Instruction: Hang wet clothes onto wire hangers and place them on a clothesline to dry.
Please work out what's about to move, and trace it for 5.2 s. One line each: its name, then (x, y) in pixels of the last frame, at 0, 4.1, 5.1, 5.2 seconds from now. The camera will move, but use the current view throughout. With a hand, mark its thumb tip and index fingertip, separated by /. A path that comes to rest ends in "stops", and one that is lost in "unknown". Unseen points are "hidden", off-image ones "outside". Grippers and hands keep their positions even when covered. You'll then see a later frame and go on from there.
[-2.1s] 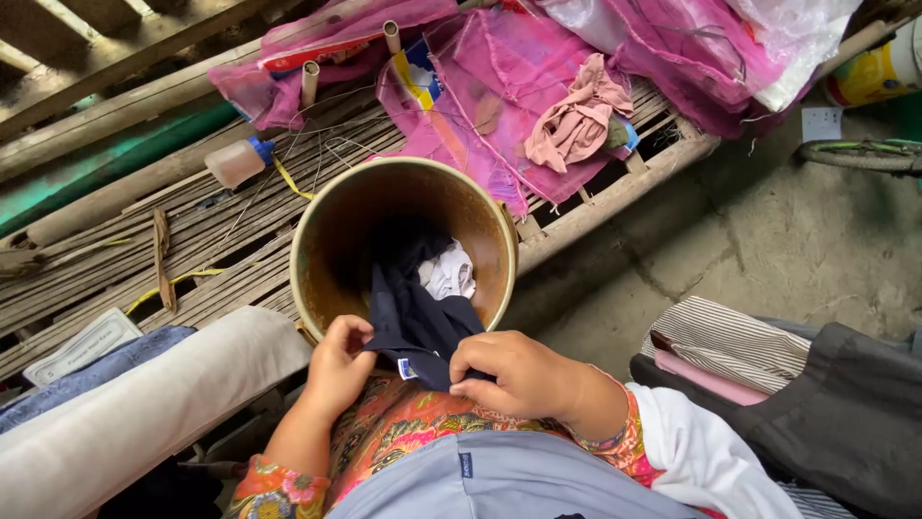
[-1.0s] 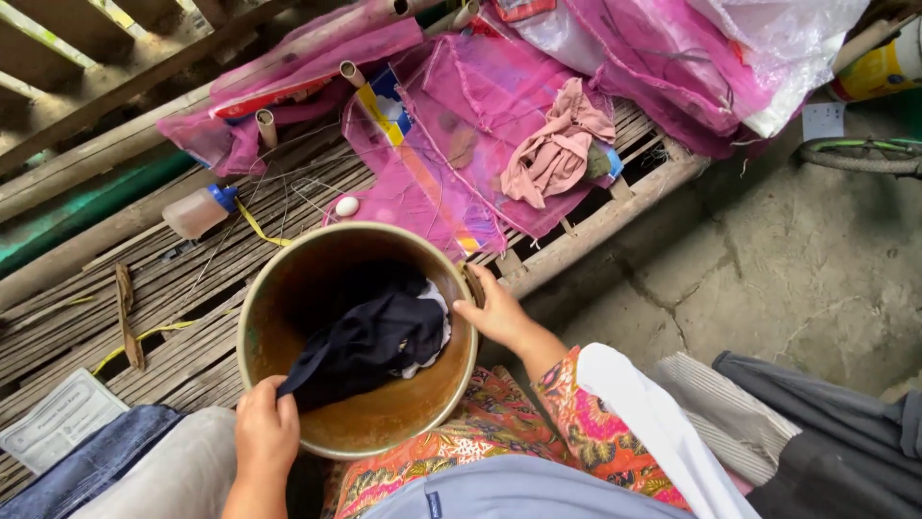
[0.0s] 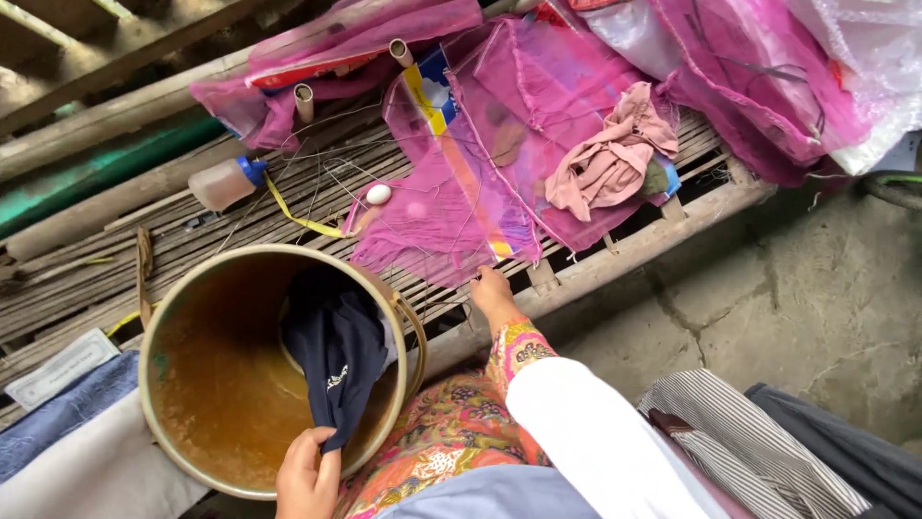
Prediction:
navy T-shirt: (334, 346) outside outside outside
tan plastic bucket: (277, 372) outside stops
left hand: (331, 446)/(335, 435) outside outside outside
right hand: (473, 279)/(479, 268) outside outside outside

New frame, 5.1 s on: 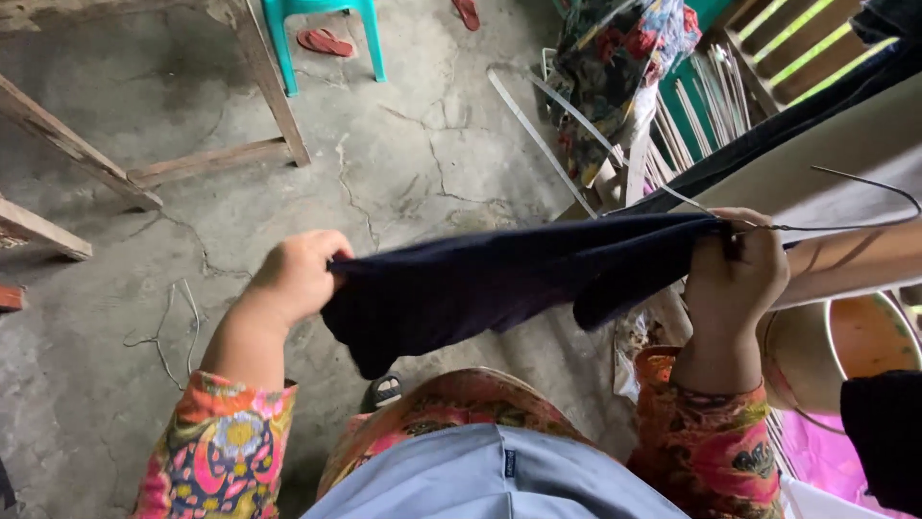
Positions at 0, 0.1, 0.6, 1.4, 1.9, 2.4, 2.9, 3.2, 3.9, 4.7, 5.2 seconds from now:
navy T-shirt: (490, 281) (492, 275) (496, 224) (470, 261) (510, 292) (533, 295) (528, 261) (511, 256) (521, 300) (491, 243) (537, 297)
silver wire hanger: (691, 202) (695, 199) hidden hidden (688, 255) (745, 344) (782, 283) (733, 321) (654, 314) (714, 331) (760, 368)
left hand: (339, 271)/(349, 266) (331, 256)/(335, 249) (285, 102)/(299, 92) (286, 130)/(291, 132) (465, 204)/(476, 197) (477, 277)/(489, 256) (340, 156)/(356, 148) (365, 201)/(382, 177) (500, 233)/(507, 232) (457, 175)/(456, 170) (511, 295)/(512, 283)
right hand: (716, 235)/(716, 218) (718, 232)/(721, 216) (814, 216)/(778, 181) (712, 190)/(721, 185) (619, 255)/(621, 195) (625, 268)/(634, 236) (707, 265)/(719, 240) (604, 277)/(604, 248) (574, 278)/(577, 259) (593, 268)/(610, 258) (630, 286)/(634, 267)

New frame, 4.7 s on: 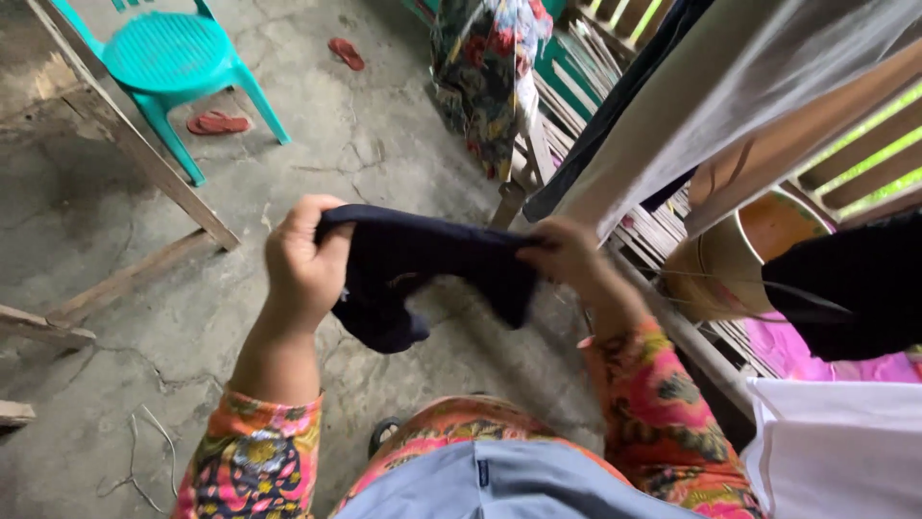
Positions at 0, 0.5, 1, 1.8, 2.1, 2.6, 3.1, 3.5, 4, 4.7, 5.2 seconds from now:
navy T-shirt: (411, 262) (465, 297) (473, 359) (487, 305) (447, 310) (404, 308) (398, 304) (431, 305) (465, 323) (421, 364) (335, 419)
silver wire hanger: (634, 271) (670, 291) (516, 310) (622, 293) (567, 286) (499, 313) (513, 276) (534, 275) (530, 295) (469, 319) (379, 352)
left hand: (348, 214)/(344, 210) (440, 303)/(437, 293) (460, 333)/(466, 314) (383, 265)/(388, 253) (360, 259)/(356, 243) (385, 263)/(371, 279) (377, 256)/(376, 261) (402, 275)/(400, 268) (471, 301)/(462, 297) (418, 346)/(410, 356) (295, 423)/(283, 434)
right hand: (516, 252)/(528, 238) (544, 258)/(541, 240) (495, 308)/(493, 308) (580, 287)/(578, 284) (526, 293)/(526, 288) (525, 291)/(527, 301) (574, 265)/(565, 269) (570, 267)/(565, 271) (516, 281)/(514, 274) (431, 347)/(430, 328) (372, 378)/(365, 373)

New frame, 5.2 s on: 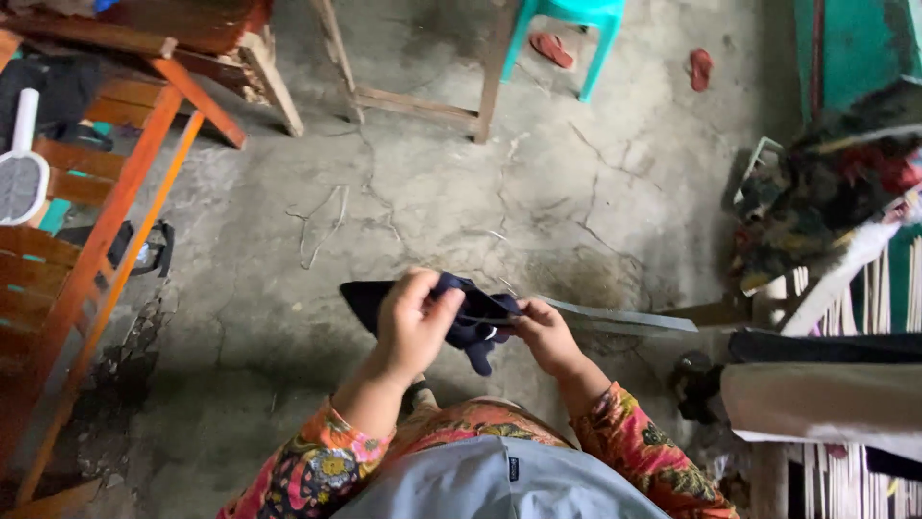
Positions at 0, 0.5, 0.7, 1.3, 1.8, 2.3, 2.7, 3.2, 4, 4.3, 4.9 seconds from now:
navy T-shirt: (468, 317) (362, 276) (348, 259) (342, 240) (334, 233) (294, 271) (268, 322) (263, 320) (349, 232) (332, 216) (246, 337)
silver wire hanger: (540, 308) (367, 237) (336, 222) (307, 232) (302, 241) (256, 249) (199, 267) (222, 265) (302, 154) (329, 95) (180, 238)
left hand: (458, 292)/(446, 290) (274, 242)/(262, 242) (250, 245)/(237, 246) (234, 255)/(225, 259) (240, 282)/(231, 286) (211, 317)/(196, 321) (169, 329)/(153, 336) (187, 329)/(169, 336) (201, 301)/(188, 303) (163, 334)/(152, 319) (76, 487)/(68, 470)
right hand: (506, 319)/(506, 311) (477, 217)/(474, 221) (470, 175)/(472, 189) (432, 79)/(428, 88) (388, 48)/(391, 54) (333, 96)/(335, 102) (326, 183)/(324, 177) (312, 185)/(302, 164) (379, 93)/(391, 88) (389, 19)/(396, 16) (252, 154)/(247, 152)

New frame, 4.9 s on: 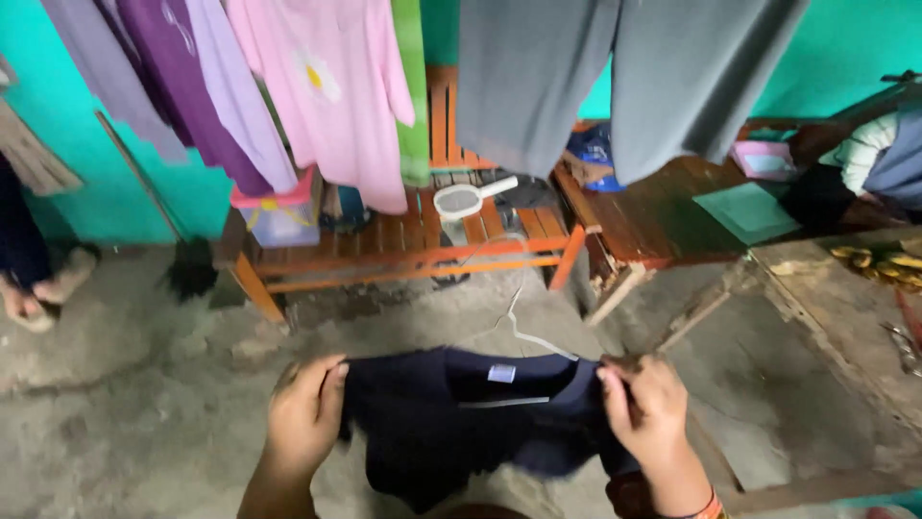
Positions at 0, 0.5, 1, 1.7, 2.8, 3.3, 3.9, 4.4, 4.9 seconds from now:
navy T-shirt: (468, 425) (357, 374) (425, 284) (526, 208) (515, 190) (500, 85) (493, 52) (490, 68) (489, 89)
silver wire hanger: (519, 349) (399, 284) (483, 207) (598, 136) (572, 102) outside outside outside outside
left hand: (337, 367)/(342, 353) (242, 312)/(249, 306) (346, 227)/(352, 221) outside outside outside outside outside outside
right hand: (605, 368)/(604, 362) (472, 338)/(463, 297) (543, 259)/(560, 223) (663, 193)/(668, 168) (647, 160)/(657, 137) outside outside outside (578, 22)/outside

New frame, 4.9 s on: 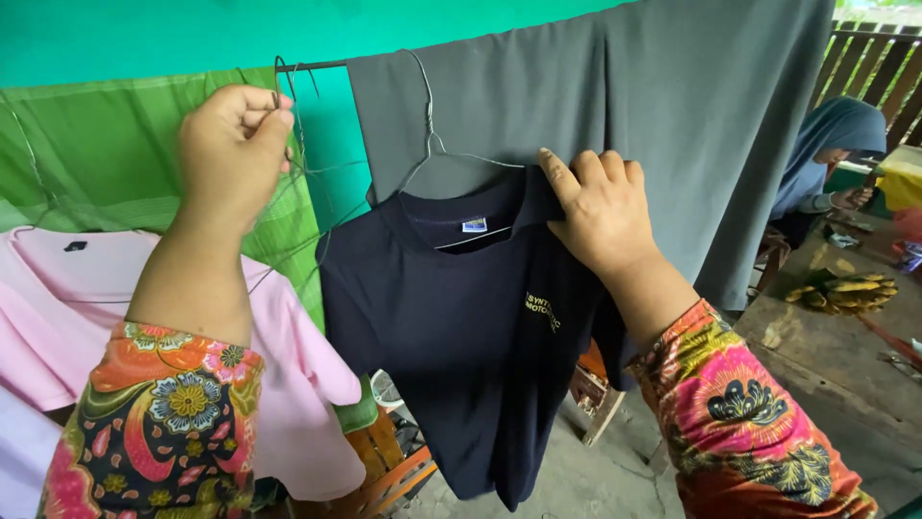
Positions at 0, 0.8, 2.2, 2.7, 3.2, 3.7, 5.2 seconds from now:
navy T-shirt: (468, 332) (430, 343) (453, 347) (479, 344) (476, 345) (473, 322) (475, 335)
silver wire hanger: (435, 156) (423, 170) (423, 170) (423, 170) (428, 173) (435, 176) (410, 263)
pair of dark wire hangers: (300, 187) (354, 241) stops
left hand: (285, 112)/(290, 105) (350, 188)/(298, 134) (347, 387)/(350, 379) (410, 254)/(393, 225) (395, 200)/(393, 196) (370, 210)/(370, 203) (413, 423)/(387, 413)
right hand: (553, 222)/(544, 149) (471, 265)/(439, 226) (550, 313)/(578, 277) (594, 293)/(600, 297) (540, 219)/(540, 215) (529, 220)/(540, 197) (542, 418)/(557, 402)

